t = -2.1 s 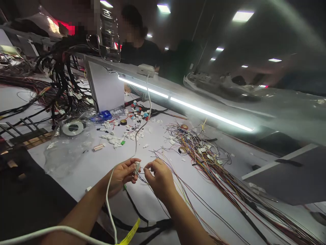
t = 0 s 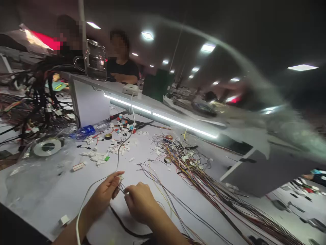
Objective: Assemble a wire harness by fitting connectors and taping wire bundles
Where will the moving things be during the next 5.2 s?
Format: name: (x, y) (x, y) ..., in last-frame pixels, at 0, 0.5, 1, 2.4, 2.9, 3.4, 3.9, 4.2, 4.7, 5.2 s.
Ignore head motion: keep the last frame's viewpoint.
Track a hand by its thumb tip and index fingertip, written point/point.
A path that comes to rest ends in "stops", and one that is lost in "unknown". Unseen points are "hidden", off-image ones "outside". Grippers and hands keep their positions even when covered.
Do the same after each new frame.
white plastic connector: (120, 181) (112, 176) (110, 180) hidden (107, 178) (109, 180) (112, 183) stops
wire harness with black taped branches: (150, 237) (134, 234) (143, 240) (180, 241) (171, 233) (165, 236) (158, 241) (159, 236) (154, 236) (145, 236)
left hand: (119, 177)/(123, 173) (113, 174)/(116, 171) (112, 178)/(116, 175) unknown
right hand: (128, 197)/(124, 195) (146, 219)/(139, 214) (148, 219)/(146, 218) (149, 222)/(145, 220) (220, 174)/(215, 149) unknown

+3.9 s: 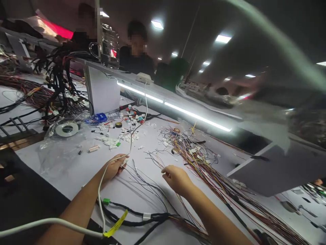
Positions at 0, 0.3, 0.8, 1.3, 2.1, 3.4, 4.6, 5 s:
white plastic connector: (124, 164) (124, 163) (124, 163) (125, 164) (125, 162) (126, 179) (128, 176) (128, 173)
wire harness with black taped branches: (166, 216) (166, 213) (162, 212) (154, 211) (168, 203) stops
left hand: (127, 155)/(129, 157) (127, 156)/(129, 158) (126, 155)/(129, 157) (126, 156)/(129, 158) (127, 153)/(129, 158) (133, 171)/(131, 180) (134, 176)/(132, 179) (133, 167)/(131, 169)
right hand: (165, 174)/(161, 173) (145, 172)/(142, 170) (140, 165)/(138, 167) (135, 166)/(133, 166) (167, 159)/(167, 152) (175, 191)/(170, 193) (171, 191)/(168, 194) (163, 174)/(160, 172)

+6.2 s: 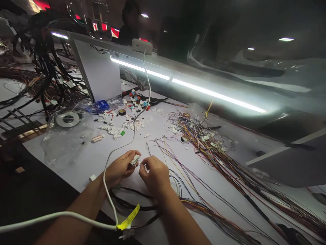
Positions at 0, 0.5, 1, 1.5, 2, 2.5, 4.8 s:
wire harness with black taped branches: (159, 209) (159, 209) (171, 201) (168, 204) (168, 204) (177, 200) (179, 197)
left hand: (136, 152)/(140, 155) (139, 154)/(141, 157) (141, 156)/(143, 162) (136, 150)/(139, 154) stops
right hand: (145, 165)/(143, 166) (145, 163)/(144, 167) (143, 164)/(142, 169) (155, 160)/(152, 160) (153, 161)/(150, 162) (199, 142)/(200, 142) (145, 165)/(144, 160)

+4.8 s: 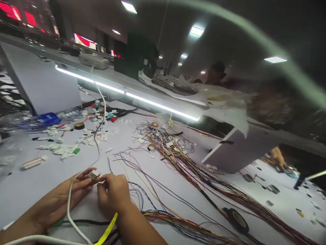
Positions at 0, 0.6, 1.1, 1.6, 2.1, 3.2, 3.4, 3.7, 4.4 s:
white plastic connector: hidden (96, 175) (95, 179) (95, 175) (96, 173) (83, 185) (88, 185) stops
wire harness with black taped branches: (139, 215) (136, 221) (134, 223) (136, 222) (132, 222) (134, 218) stops
right hand: (99, 188)/(98, 182) (102, 189)/(104, 174) (106, 193)/(108, 169) (106, 193)/(108, 169) (100, 193)/(95, 180) (148, 163)/(147, 165) (149, 175)/(151, 177) (158, 185)/(158, 189) (162, 188)/(163, 192)

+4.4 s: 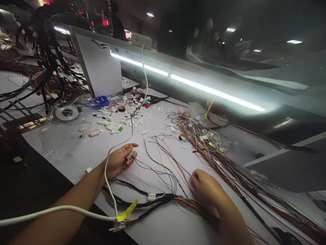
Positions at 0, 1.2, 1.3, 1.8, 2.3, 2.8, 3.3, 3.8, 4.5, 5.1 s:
wire harness with black taped branches: (171, 197) (173, 194) (173, 194) (173, 192) (174, 193) (171, 196) (164, 197) (160, 199) stops
left hand: (134, 147)/(138, 146) (138, 151)/(134, 158) stops
right hand: (195, 178)/(195, 182) (199, 197)/(202, 205) (199, 197)/(200, 202) (203, 190)/(201, 187) (204, 183)/(198, 180) (161, 139)/(159, 139) (145, 151)/(142, 152) (137, 153)/(137, 154) (140, 159)/(140, 164) (138, 161)/(137, 163)

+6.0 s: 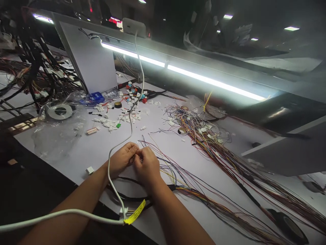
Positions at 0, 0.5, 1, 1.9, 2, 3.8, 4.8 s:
white plastic connector: (132, 154) (129, 150) (128, 154) (130, 151) (130, 151) (134, 140) (126, 155)
wire harness with black taped branches: (166, 189) (168, 193) (173, 189) (160, 195) (160, 195) (175, 187) (174, 200)
black tape roll: (289, 227) (289, 227) (289, 227) (289, 227) (289, 227) (288, 218) (147, 153)
left hand: (138, 147)/(137, 151) (136, 149)/(132, 147) (133, 147)/(131, 150) (133, 147)/(136, 144) (132, 147)/(136, 144) (140, 151)/(142, 147) (139, 160)/(140, 159)
right hand: (137, 156)/(137, 155) (153, 178)/(146, 167) (177, 153)/(176, 155) (143, 164)/(141, 163) (143, 163)/(141, 163) (294, 222)/(287, 209) (142, 162)/(143, 149)

